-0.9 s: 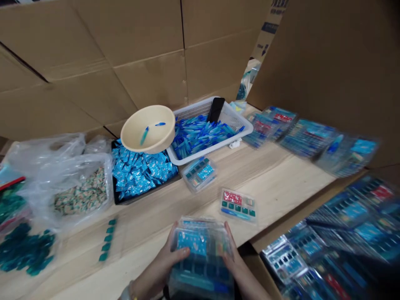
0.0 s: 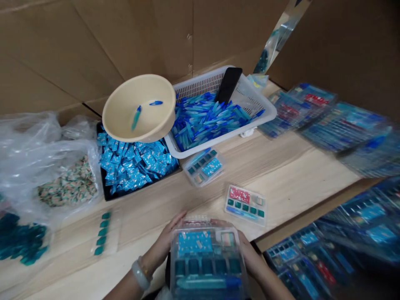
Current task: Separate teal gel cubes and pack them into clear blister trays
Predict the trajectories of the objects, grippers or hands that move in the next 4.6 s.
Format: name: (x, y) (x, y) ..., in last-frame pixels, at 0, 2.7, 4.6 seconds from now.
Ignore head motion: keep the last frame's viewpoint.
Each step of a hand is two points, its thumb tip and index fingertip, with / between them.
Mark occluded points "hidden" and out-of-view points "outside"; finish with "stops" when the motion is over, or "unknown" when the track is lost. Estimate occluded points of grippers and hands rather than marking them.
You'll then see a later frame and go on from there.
stack of filled blister packs with blue sachet: (206, 260) (291, 226) (309, 241)
left hand: (184, 219)/(187, 213) (293, 212)/(273, 194) (357, 267)/(340, 245)

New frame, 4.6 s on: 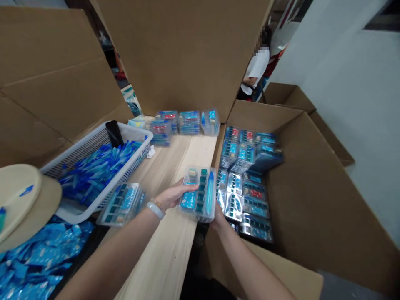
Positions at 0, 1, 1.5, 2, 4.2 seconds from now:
stack of filled blister packs with blue sachet: (199, 193) (302, 164) (279, 154) (275, 155) (275, 157)
left hand: (199, 188)/(201, 183) (296, 172)/(287, 152) (275, 166)/(280, 160) (273, 154)/(277, 152) (244, 163)/(244, 167)

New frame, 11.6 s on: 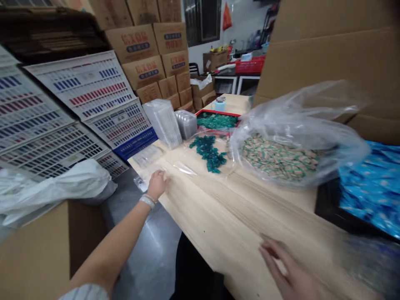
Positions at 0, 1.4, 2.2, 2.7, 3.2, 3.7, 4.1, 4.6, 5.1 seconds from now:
small stack of clear plastic inserts: (145, 180) (218, 215) (215, 215) (217, 215) (223, 218) (228, 222) (230, 220) (226, 219) (230, 223)
clear plastic insert: hidden hidden hidden (188, 174) (180, 191) stops
left hand: (168, 181)/(167, 175) (226, 226)/(235, 210) (224, 226)/(229, 215) (193, 186)/(192, 188) (229, 246)/(232, 216) (223, 239)/(239, 225) (225, 245)/(228, 239) (226, 212)/(228, 209) (232, 241)/(234, 227)
right hand: (251, 248)/(247, 234) (229, 224)/(235, 210) (231, 226)/(233, 209) (239, 219)/(245, 202) (236, 236)/(233, 235) (236, 239)/(237, 245) (241, 245)/(236, 241) (263, 234)/(263, 237) (240, 242)/(242, 247)

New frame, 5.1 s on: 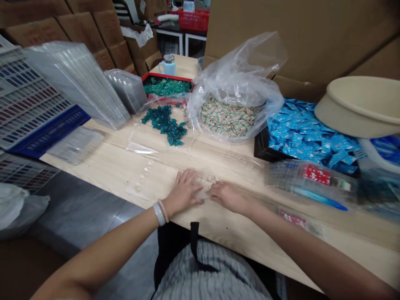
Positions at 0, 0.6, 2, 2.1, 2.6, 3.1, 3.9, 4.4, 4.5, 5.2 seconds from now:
clear plastic bag with pile of teal gel cubes: (166, 124) (166, 124) (166, 124) (166, 124) (168, 126) (167, 135) (170, 142) (169, 140) (167, 138) (162, 130)
left hand: (203, 202)/(203, 189) (201, 199)/(201, 195) (196, 199)/(190, 183) (190, 191)/(186, 180) (158, 109)/(155, 106) (158, 135)/(154, 121) (162, 113)/(158, 109) (159, 117)/(157, 114) (158, 114)/(158, 113) (172, 110)/(173, 106)
right hand: (210, 199)/(212, 202) (210, 195)/(208, 197) (213, 168)/(210, 164) (207, 161)/(205, 156) (167, 113)/(165, 110) (156, 117)/(154, 118) (173, 103)/(173, 106) (171, 100)/(171, 103) (171, 96)/(171, 99) (177, 106)/(174, 104)

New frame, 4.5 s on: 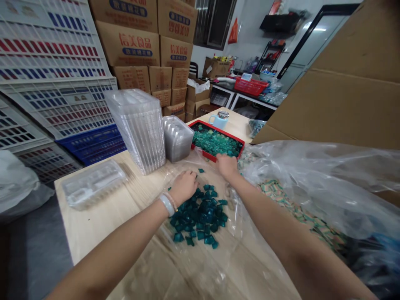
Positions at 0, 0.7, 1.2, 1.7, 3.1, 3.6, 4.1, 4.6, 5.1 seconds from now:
teal gel cube: hidden hidden hidden hidden hidden (195, 178) (207, 213) (226, 264) (237, 284)
left hand: (200, 181)/(200, 177) (227, 201)/(229, 190) (214, 188)/(222, 185) (224, 134)/(224, 124) (212, 208)/(211, 191) (199, 179)/(198, 178) (208, 211)/(208, 215) (224, 259)/(223, 268) (233, 260)/(226, 281)
right hand: (221, 160)/(219, 161) (234, 193)/(230, 187) (211, 168)/(214, 167) (228, 161)/(224, 158) (239, 135)/(241, 140) (226, 169)/(221, 167) (211, 218)/(209, 211) (231, 271)/(227, 256) (240, 291)/(235, 282)

